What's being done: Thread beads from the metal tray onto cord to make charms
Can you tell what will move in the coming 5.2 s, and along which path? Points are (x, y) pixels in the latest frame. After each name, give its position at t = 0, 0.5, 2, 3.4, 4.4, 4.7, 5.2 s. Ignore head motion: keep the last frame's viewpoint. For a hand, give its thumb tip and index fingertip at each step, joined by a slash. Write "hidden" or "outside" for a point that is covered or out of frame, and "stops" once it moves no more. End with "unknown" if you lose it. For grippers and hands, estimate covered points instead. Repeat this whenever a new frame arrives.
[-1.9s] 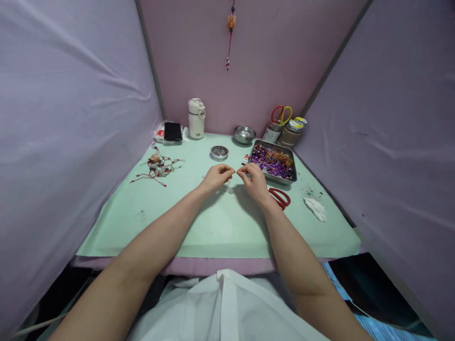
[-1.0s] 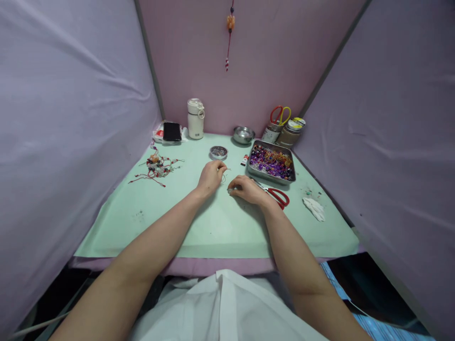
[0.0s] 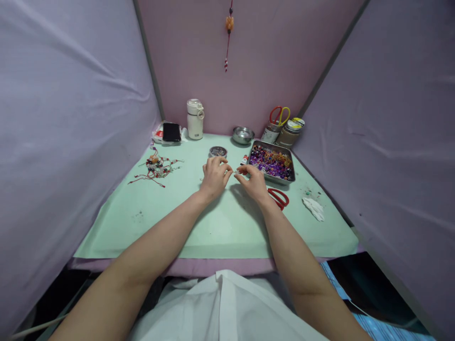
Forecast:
thin beaded cord: (232, 172) (232, 173) (233, 176) (229, 181) (231, 178) (226, 182) (226, 183)
small silver bead: (235, 173) (235, 174) hidden hidden hidden hidden (224, 184)
left hand: (231, 171)/(231, 173) (232, 172)/(231, 174) (232, 174)/(233, 176) (234, 175)/(231, 177) (222, 180)/(224, 179) (222, 184)/(224, 181) (214, 181)/(216, 182)
right hand: (236, 175)/(237, 171) (236, 175)/(236, 172) (235, 176)/(234, 174) (236, 175)/(234, 176) (259, 163)/(257, 165) (234, 179)/(232, 176) (236, 181)/(234, 184)

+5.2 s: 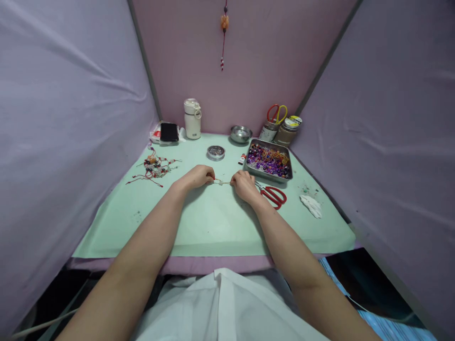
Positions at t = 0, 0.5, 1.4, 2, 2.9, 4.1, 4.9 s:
thin beaded cord: (223, 182) (224, 180) (229, 183) (230, 184) (230, 184) (233, 185) (219, 183)
left hand: (212, 181)/(214, 181) (212, 181)/(213, 182) (222, 183)/(224, 182) (212, 185)/(219, 177) (207, 180)/(209, 183) (218, 175)/(222, 173) (241, 183)/(242, 185)
right hand: (234, 180)/(232, 183) (240, 181)/(237, 182) (237, 182)/(236, 183) (248, 186)/(245, 187) (257, 184)/(255, 186) (252, 185)/(251, 187) (244, 185)/(245, 190)

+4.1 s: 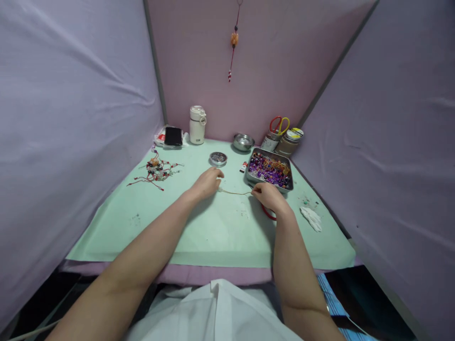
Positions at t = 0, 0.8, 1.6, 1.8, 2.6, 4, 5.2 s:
thin beaded cord: (234, 192) (220, 189) (222, 188) (222, 187) (222, 190) (237, 189) (235, 190)
left hand: (220, 181)/(224, 179) (243, 191)/(244, 193) (243, 194)/(244, 197) (242, 194)/(243, 196) (241, 199)/(245, 202) (240, 186)/(240, 189) (240, 187)/(240, 189)
right hand: (253, 193)/(252, 196) (246, 193)/(247, 198) (249, 192)/(248, 198) (255, 185)/(251, 188) (262, 167)/(259, 168) (246, 183)/(244, 181) (245, 186)/(244, 184)

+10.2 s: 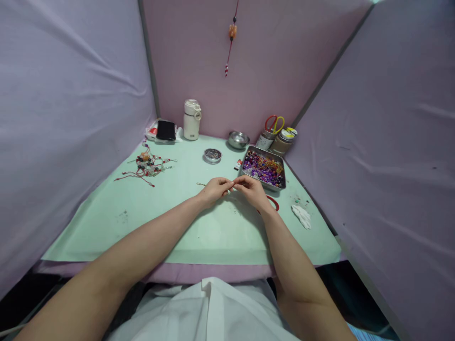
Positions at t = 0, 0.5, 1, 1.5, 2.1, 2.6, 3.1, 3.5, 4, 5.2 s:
thin beaded cord: (230, 189) (231, 184) (230, 186) (220, 190) (217, 186) (223, 181) (224, 182) (224, 181) (224, 181) (222, 187)
left hand: (236, 182)/(234, 189) (232, 182)/(231, 184) (217, 188)/(219, 188) (206, 188)/(210, 184) (213, 186)/(214, 185) (222, 178)/(220, 174) (222, 177)/(225, 178) (223, 179)/(227, 178) (225, 179)/(226, 179) (221, 181)/(219, 182)
right hand: (235, 185)/(234, 183) (242, 181)/(240, 183) (254, 180)/(254, 181) (233, 189)/(231, 187) (223, 185)/(223, 187) (227, 178)/(227, 177) (227, 180)/(226, 182) (227, 179)/(226, 182) (228, 180)/(226, 178) unknown

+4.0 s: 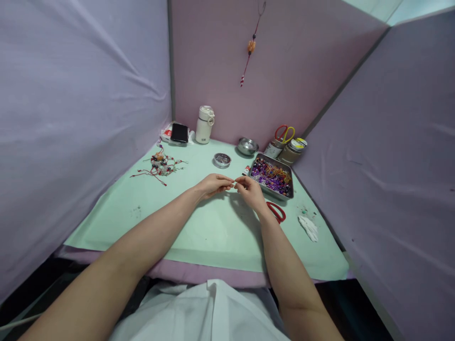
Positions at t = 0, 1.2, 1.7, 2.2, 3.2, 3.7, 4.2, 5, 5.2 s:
left hand: (235, 184)/(235, 184) (230, 185)/(229, 186) (229, 183)/(227, 184) (227, 178)/(225, 180) (223, 182)/(225, 184) (226, 182)/(229, 184) (232, 180)/(234, 178) (230, 177)/(231, 178) (231, 181)/(231, 183)

